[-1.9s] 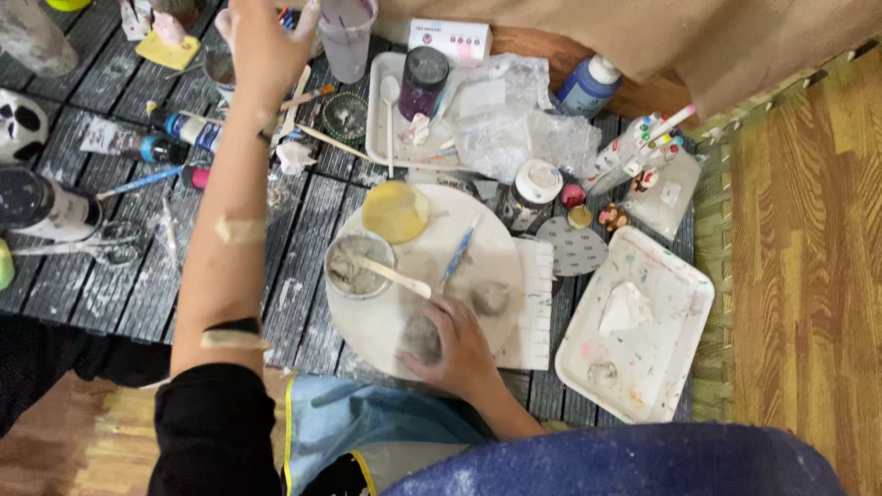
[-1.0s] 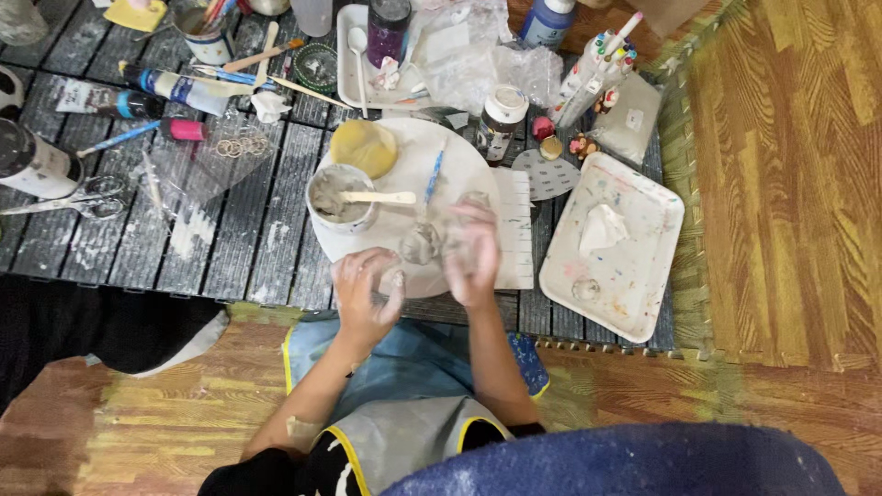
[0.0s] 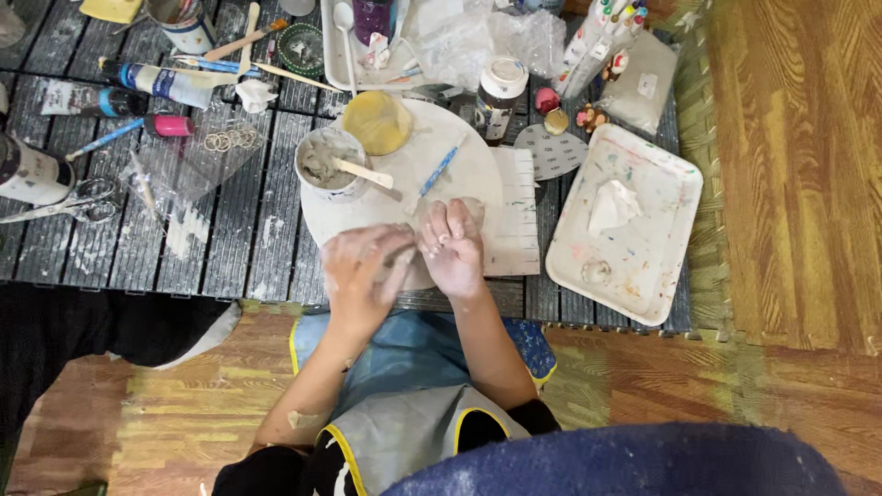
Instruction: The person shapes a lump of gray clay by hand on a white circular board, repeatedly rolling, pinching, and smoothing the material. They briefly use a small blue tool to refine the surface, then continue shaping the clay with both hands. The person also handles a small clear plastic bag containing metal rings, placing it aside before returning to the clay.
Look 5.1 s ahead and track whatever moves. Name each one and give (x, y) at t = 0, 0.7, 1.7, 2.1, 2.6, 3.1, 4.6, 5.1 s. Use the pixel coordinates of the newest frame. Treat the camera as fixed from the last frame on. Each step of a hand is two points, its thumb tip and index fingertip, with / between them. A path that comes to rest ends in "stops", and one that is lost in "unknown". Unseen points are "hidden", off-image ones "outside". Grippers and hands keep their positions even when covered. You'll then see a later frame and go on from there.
large gray clay lump: (405, 245) (390, 237) (384, 243) (381, 251) (384, 252) (389, 245) (391, 245) (381, 254)
left hand: (412, 258)/(405, 236) (391, 263)/(403, 245) (378, 262)/(371, 239) (397, 252)/(393, 236) (398, 251)/(392, 237) (390, 257)/(391, 245) (401, 251)/(402, 242) (393, 257)/(386, 240)
right hand: (441, 239)/(458, 234) (448, 228)/(428, 221) (430, 224)/(425, 223) (414, 235)/(423, 223) (406, 238)/(415, 231) (427, 230)/(429, 223) stops

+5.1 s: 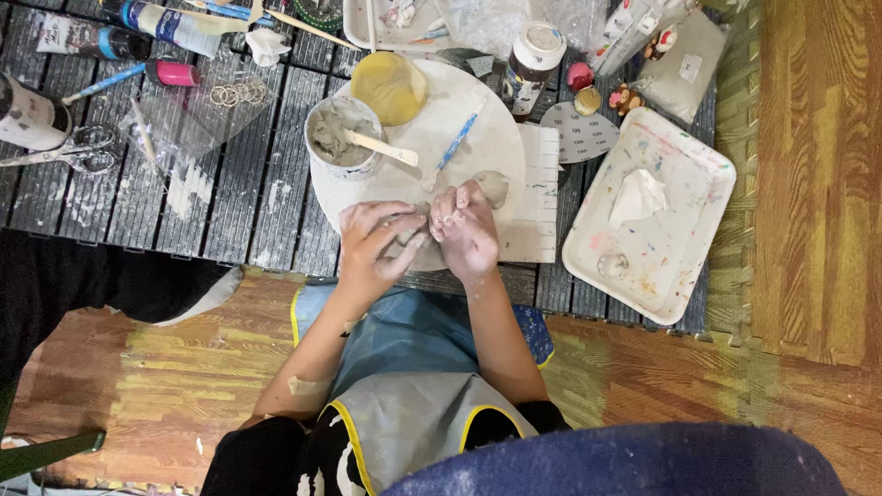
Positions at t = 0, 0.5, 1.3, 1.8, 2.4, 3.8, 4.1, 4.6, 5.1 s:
large gray clay lump: (411, 234) (413, 230) (415, 229) (416, 230) (437, 226) (401, 208) (398, 214) stops
left hand: (422, 238)/(417, 220) (428, 238)/(427, 224) (418, 235)/(417, 225) (426, 269)/(404, 204) (377, 249)/(362, 222) (416, 233)/(397, 180) (407, 230)/(395, 189) (407, 235)/(392, 196) (394, 236)/(392, 196)
right hand: (461, 214)/(463, 205) (436, 227)/(454, 209) (436, 222)/(453, 213) (466, 221)/(478, 205) (428, 218)/(421, 197) (415, 229)/(419, 193) (407, 229)/(410, 195) (409, 226)/(412, 201) (404, 236)/(416, 206)

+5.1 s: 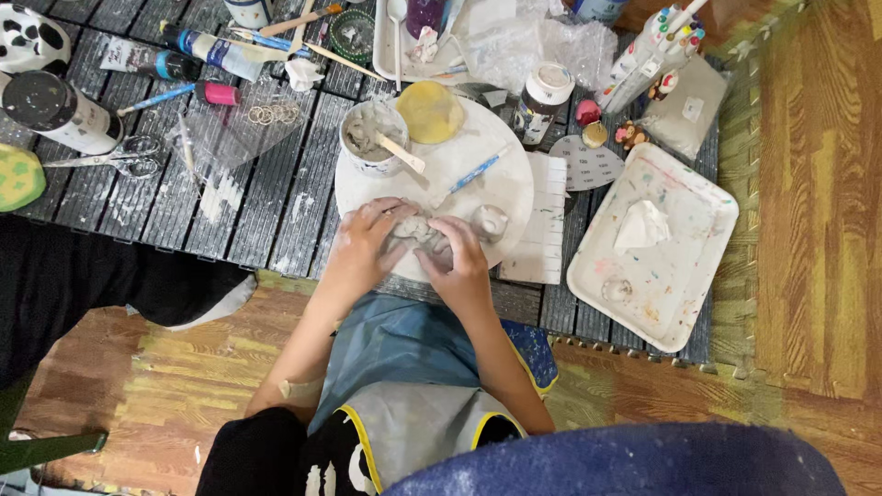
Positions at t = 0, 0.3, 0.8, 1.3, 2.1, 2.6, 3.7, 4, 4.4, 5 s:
large gray clay lump: (412, 230) (385, 227) (374, 230) (374, 237) (429, 243) (405, 235) (435, 237) (431, 233) (442, 256) (483, 268)
left hand: (410, 249)/(412, 211) (401, 244)/(378, 217) (384, 249)/(359, 229) (380, 255)/(364, 229) (417, 269)/(416, 225) (401, 262)/(394, 208) (424, 246)/(421, 226) (422, 222)/(427, 213) (427, 242)/(433, 195) (457, 211)/(464, 189)
right hand: (419, 251)/(434, 223) (438, 244)/(450, 228) (442, 261)/(447, 253) (458, 254)/(471, 255) (422, 243)/(447, 213) (407, 244)/(421, 202) (444, 233)/(433, 218) (464, 235)/(452, 211) (426, 262)/(433, 241) (460, 243)/(475, 249)

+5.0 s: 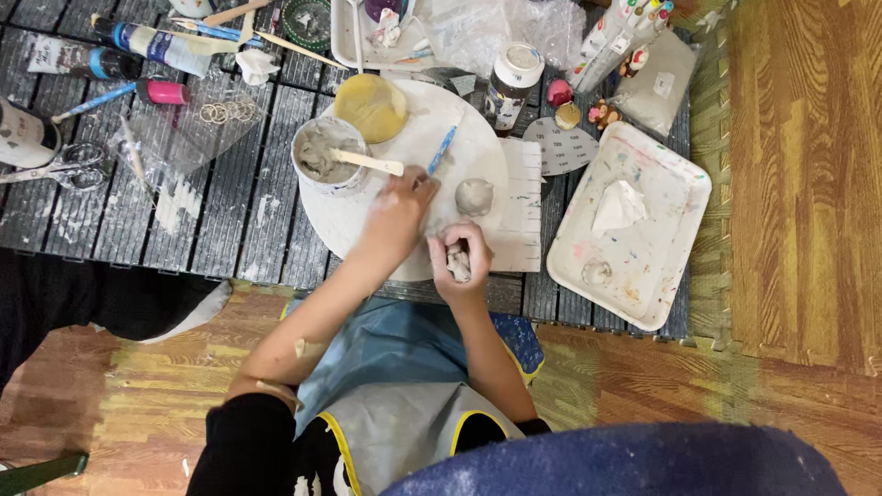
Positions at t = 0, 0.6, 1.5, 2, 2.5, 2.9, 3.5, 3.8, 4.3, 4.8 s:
large gray clay lump: (458, 260) (452, 262) (458, 260) (456, 236) (415, 232) hidden hidden hidden hidden hidden
blue sculpting tool: (441, 150) (448, 120) (421, 129) stops
left hand: (429, 204)/(434, 181) (421, 160)/(421, 150) (388, 266)/(397, 242) (387, 266)/(385, 232) (369, 258)/(357, 235) (379, 249)/(343, 206) (396, 283)/(386, 240) (364, 250)/(356, 219) (367, 260)/(358, 240) (370, 261)/(361, 247)
right hand: (433, 237)/(448, 242) (426, 238)/(442, 244) (434, 236)/(447, 241) (436, 226)/(451, 211) (384, 208)/(399, 214) (392, 197)/(396, 210) (405, 203)/(404, 217) (415, 199)/(414, 227) (436, 171)/(425, 205) (381, 176)/(390, 203)

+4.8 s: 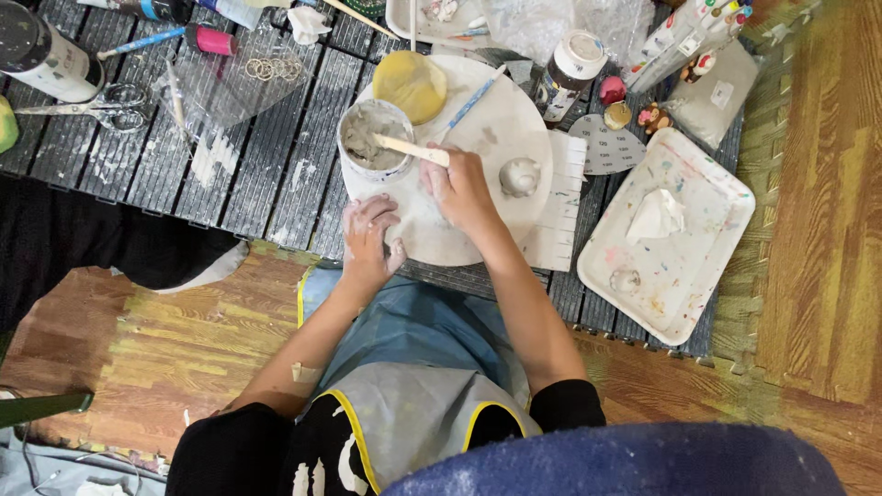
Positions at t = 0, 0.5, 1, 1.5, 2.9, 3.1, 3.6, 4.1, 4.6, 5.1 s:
large gray clay lump: hidden hidden (497, 229) (517, 234) (458, 245) (445, 228) (455, 223) stops
flat wooden stick: (411, 149) (409, 166) (408, 153) stops
left hand: (401, 237)/(395, 222) (408, 239)/(397, 223) (395, 238)/(392, 229) (448, 238)/(453, 218) (452, 239)/(452, 221) (440, 221)/(439, 205) (460, 247)/(453, 210) (456, 257)/(450, 212) (455, 246)/(438, 192) (456, 254)/(450, 197)
right hand: (427, 152)/(431, 180) (436, 192)/(442, 226) (550, 197)/(527, 234) (576, 206)/(553, 232) (495, 208)/(480, 220) (488, 216)/(481, 201) (478, 216)/(465, 189) (466, 218)/(471, 202) (468, 223)/(470, 185) (465, 227)/(466, 201)

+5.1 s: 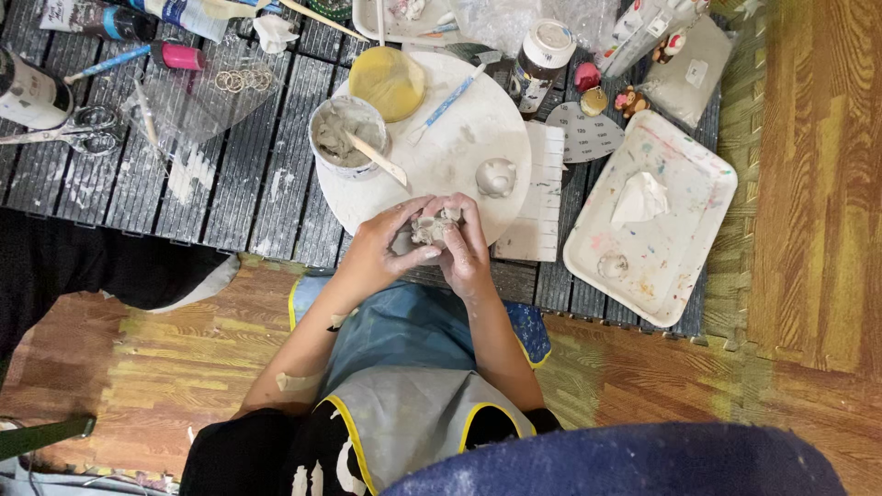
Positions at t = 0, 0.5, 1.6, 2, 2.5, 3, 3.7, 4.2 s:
left hand: (438, 254)/(428, 197) (438, 252)/(421, 193) (441, 250)/(412, 205) (430, 252)/(417, 199) (433, 261)/(432, 199) (437, 267)/(426, 195) (429, 253)/(417, 191) (424, 255)/(425, 204)
right hand: (446, 227)/(446, 201) (466, 223)/(435, 187) (454, 224)/(423, 185) (431, 243)/(432, 204) (442, 233)/(433, 207) (451, 227)/(441, 222) (477, 213)/(439, 202) (466, 224)/(449, 223)

